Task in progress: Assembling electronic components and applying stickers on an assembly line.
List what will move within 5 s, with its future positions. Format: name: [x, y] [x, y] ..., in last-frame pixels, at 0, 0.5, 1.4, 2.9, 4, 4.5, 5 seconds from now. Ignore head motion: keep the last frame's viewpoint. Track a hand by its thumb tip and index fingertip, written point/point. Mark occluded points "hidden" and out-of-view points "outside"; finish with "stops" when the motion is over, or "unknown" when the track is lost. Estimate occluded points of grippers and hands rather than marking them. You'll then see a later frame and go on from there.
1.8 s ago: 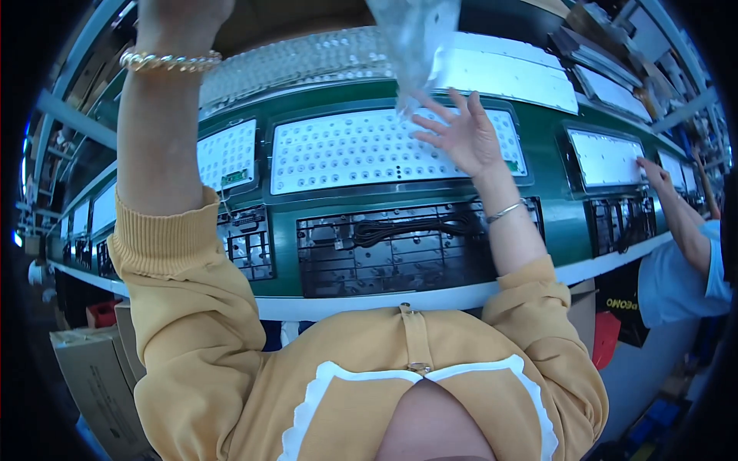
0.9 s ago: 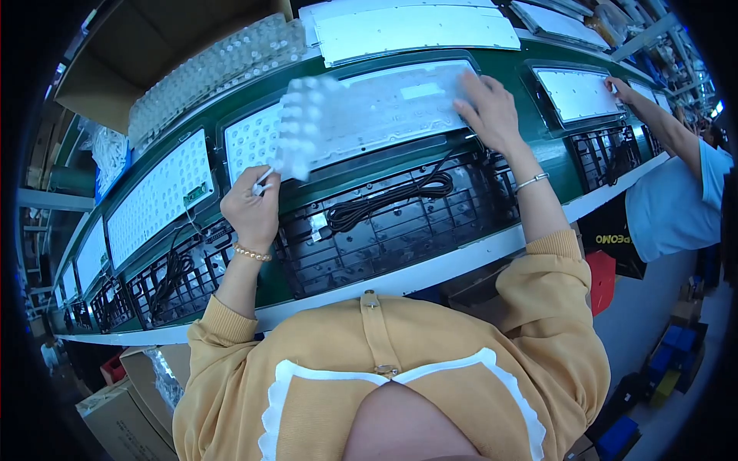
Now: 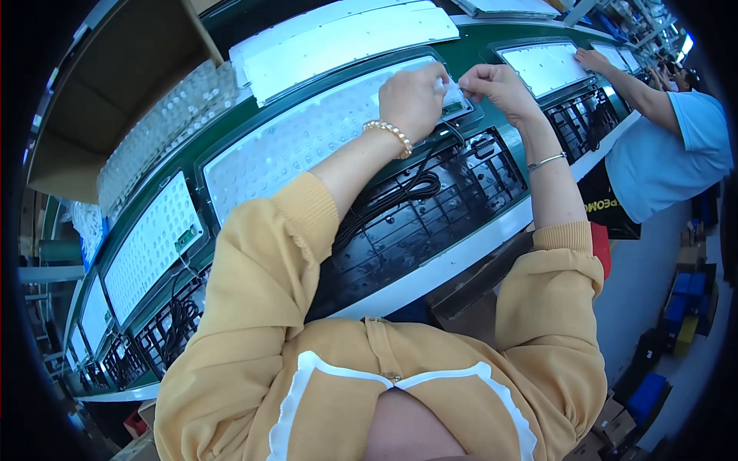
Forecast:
translucent rubber dome sheet: [158, 130] [158, 130] [158, 130] [88, 239] [141, 274] [152, 267] [153, 269]
white metal backing plate: [346, 48] [346, 48] [164, 148] [203, 225] stops
bunch of small white strips: [444, 86] [303, 162] [156, 288] hidden [99, 343] [98, 358] [94, 334]
left hand: [436, 89]/[436, 90] [401, 119]/[402, 116] [155, 288]/[146, 265] [84, 276]/[80, 259] [98, 338]/[101, 340] [100, 357]/[102, 358] [95, 340]/[95, 338]
right hand: [457, 85]/[457, 84] [435, 98]/[438, 96] [147, 202]/[132, 170] [87, 274]/[83, 259] [113, 303]/[111, 296] [114, 323]/[109, 310] [95, 336]/[94, 331]

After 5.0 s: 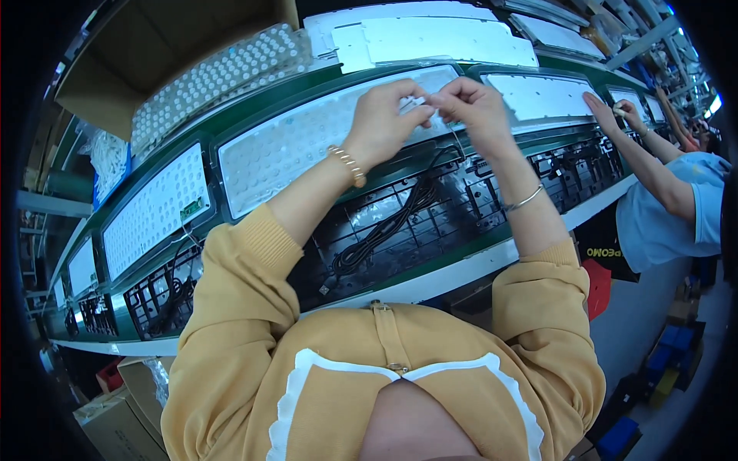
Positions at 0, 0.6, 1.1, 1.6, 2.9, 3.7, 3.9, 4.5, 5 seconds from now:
white metal backing plate: [436, 43] [436, 43] [325, 37] [288, 52] [113, 137] [96, 149] [168, 146] [245, 189] [245, 189]
white metal backing plate: hidden hidden hidden hidden [120, 138] [50, 226] [41, 254] [93, 269] [129, 333]
white metal backing plate: hidden hidden hidden hidden [71, 199] [38, 275] hidden [61, 314] [92, 330]
bunch of small white strips: [413, 105] hidden hidden hidden hidden hidden hidden hidden [76, 324]
left hand: [425, 112]/[427, 110] [424, 107]/[433, 101] [360, 123]/[366, 116] [186, 207]/[182, 185] [78, 205]/[65, 187] [62, 225]/[65, 227] [88, 235]/[92, 239] [49, 291]/[60, 288] [78, 328]/[80, 324]
right hand: [432, 107]/[430, 98] [456, 96]/[455, 94] [380, 64]/[388, 56] [261, 72]/[263, 37] [53, 196]/[50, 197] unknown

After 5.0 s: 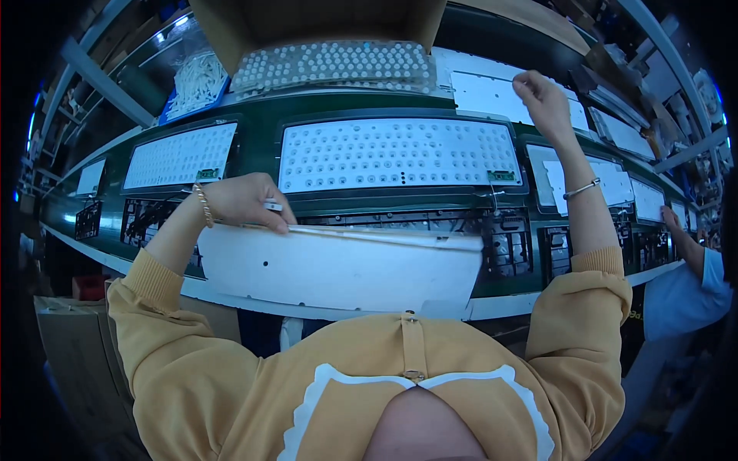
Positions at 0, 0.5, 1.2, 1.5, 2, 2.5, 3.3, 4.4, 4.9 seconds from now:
translucent rubber dome sheet: [334, 65] [313, 69] [344, 68] [384, 45] [376, 133] [373, 147] [354, 141] stops
white metal backing plate: [344, 272] [312, 252] [312, 252] [312, 252] [312, 252] [312, 252] [312, 252] [312, 252] [268, 195]
white metal backing plate: [352, 236] [286, 200] stops
bunch of small white strips: [273, 206] [232, 161] [242, 144] [246, 137] [254, 125] [315, 119] [431, 121] hidden [235, 13]
left hand: [284, 218]/[290, 211] [264, 178]/[269, 164] [245, 38]/[245, 28] [207, 5]/[211, 0] [272, 119]/[267, 124] [253, 143]/[244, 151] [443, 128]/[442, 125] [371, 31]/[390, 30] [229, 16]/[233, 19]
right hand: [510, 87]/[511, 85] [360, 63]/[362, 53] [296, 30]/[295, 9] [355, 70]/[365, 68] [426, 113]/[433, 113] [433, 121]/[442, 123] [445, 122]/[443, 127] [417, 40]/[421, 42] [247, 47]/[254, 52]

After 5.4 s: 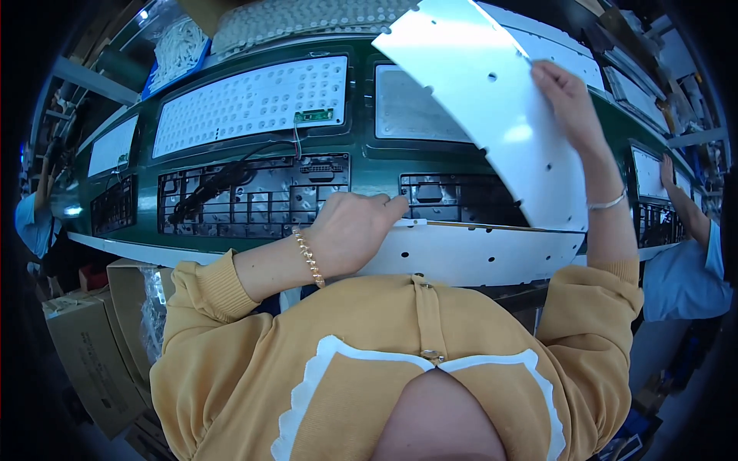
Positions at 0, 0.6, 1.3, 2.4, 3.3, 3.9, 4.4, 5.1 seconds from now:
translucent rubber dome sheet: [306, 18] [306, 18] [259, 24] [242, 111] [232, 109] stops
white metal backing plate: [502, 104] [474, 111] stops
white metal backing plate: [461, 254] [317, 223] stops
white metal backing plate: [524, 52] [524, 52] [524, 52] [524, 52] [524, 52] [524, 52] [264, 27] [129, 133]
bunch of small white strips: [345, 114] [171, 157] [212, 46] [134, 157] hidden hidden hidden [111, 181]
left hand: [380, 218]/[382, 210] [176, 157]/[179, 157] [216, 40]/[225, 47] [140, 154]/[143, 151] [213, 114]/[216, 110] [212, 120]/[215, 115] [138, 138]/[139, 124] [110, 155]/[118, 152]
right hand: [531, 71]/[521, 69] [392, 24]/[403, 28] outside [231, 127]/[235, 98] [232, 108]/[236, 106] [239, 53]/[257, 52] [221, 50]/[224, 31] [114, 164]/[110, 156]

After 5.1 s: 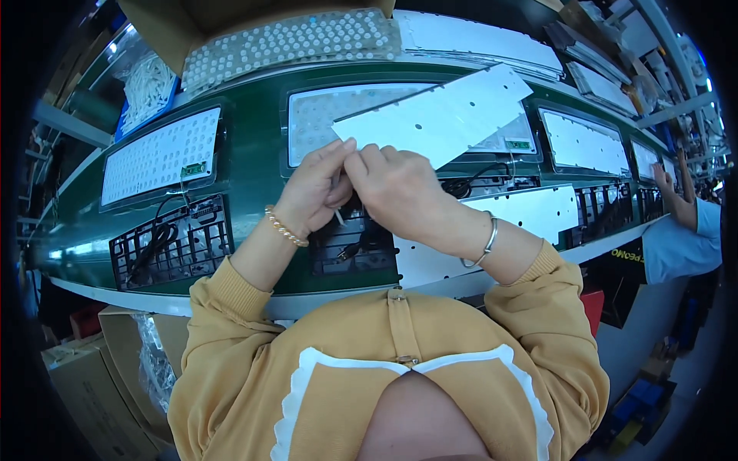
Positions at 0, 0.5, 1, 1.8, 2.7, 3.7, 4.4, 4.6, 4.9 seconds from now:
translucent rubber dome sheet: [291, 44] [291, 44] [264, 53] [224, 41] [192, 146] [186, 143] stops
white metal backing plate: [507, 221] [507, 221] [507, 221] [507, 221] [507, 221] [507, 221] [438, 275] [437, 266] [433, 272]
white metal backing plate: [438, 119] [398, 127] [382, 135] stops
bunch of small white strips: [338, 212] [238, 164] [180, 136] hidden hidden [129, 177] [128, 177] [141, 179] hidden
left hand: [347, 149]/[363, 147] [245, 131]/[248, 118] [217, 109]/[223, 99] [42, 146]/[44, 143] [92, 213]/[91, 210] [133, 176]/[137, 173] [131, 184]/[131, 184] [142, 185]/[142, 186] [149, 186]/[149, 184]
right hand: [373, 171]/[362, 151] [333, 183]/[330, 149] [290, 62]/[286, 40] [186, 107]/[208, 94] [142, 206]/[139, 184] [274, 263]/[276, 241] [282, 262]/[293, 252] [279, 263]/[289, 259] [272, 277]/[273, 270]

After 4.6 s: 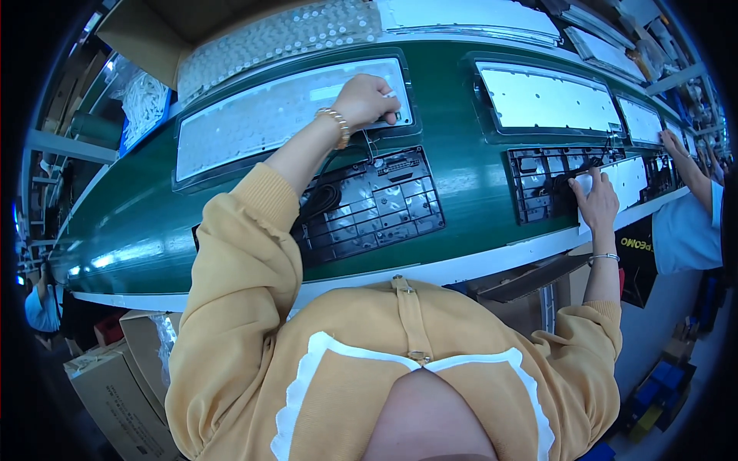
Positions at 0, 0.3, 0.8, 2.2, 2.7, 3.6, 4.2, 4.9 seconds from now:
white metal backing plate: [620, 184] [620, 188] [569, 177] [441, 93] [336, 57] [299, 112] stops
bunch of small white strips: [390, 96] hidden hidden hidden hidden [94, 217] [87, 292] [88, 287]
left hand: [393, 104]/[387, 107] [389, 110]/[379, 111] [345, 112]/[335, 113] [164, 180]/[166, 166] [149, 206]/[148, 189] [96, 210]/[99, 209] [81, 289]/[83, 286] [87, 287]/[89, 286]
right hand: [578, 182]/[588, 176] [586, 190]/[588, 184] [484, 227]/[493, 230] [229, 103]/[259, 107] [142, 106]/[168, 100] [128, 169]/[129, 157] [96, 307]/[99, 315] [101, 319]/[103, 317]

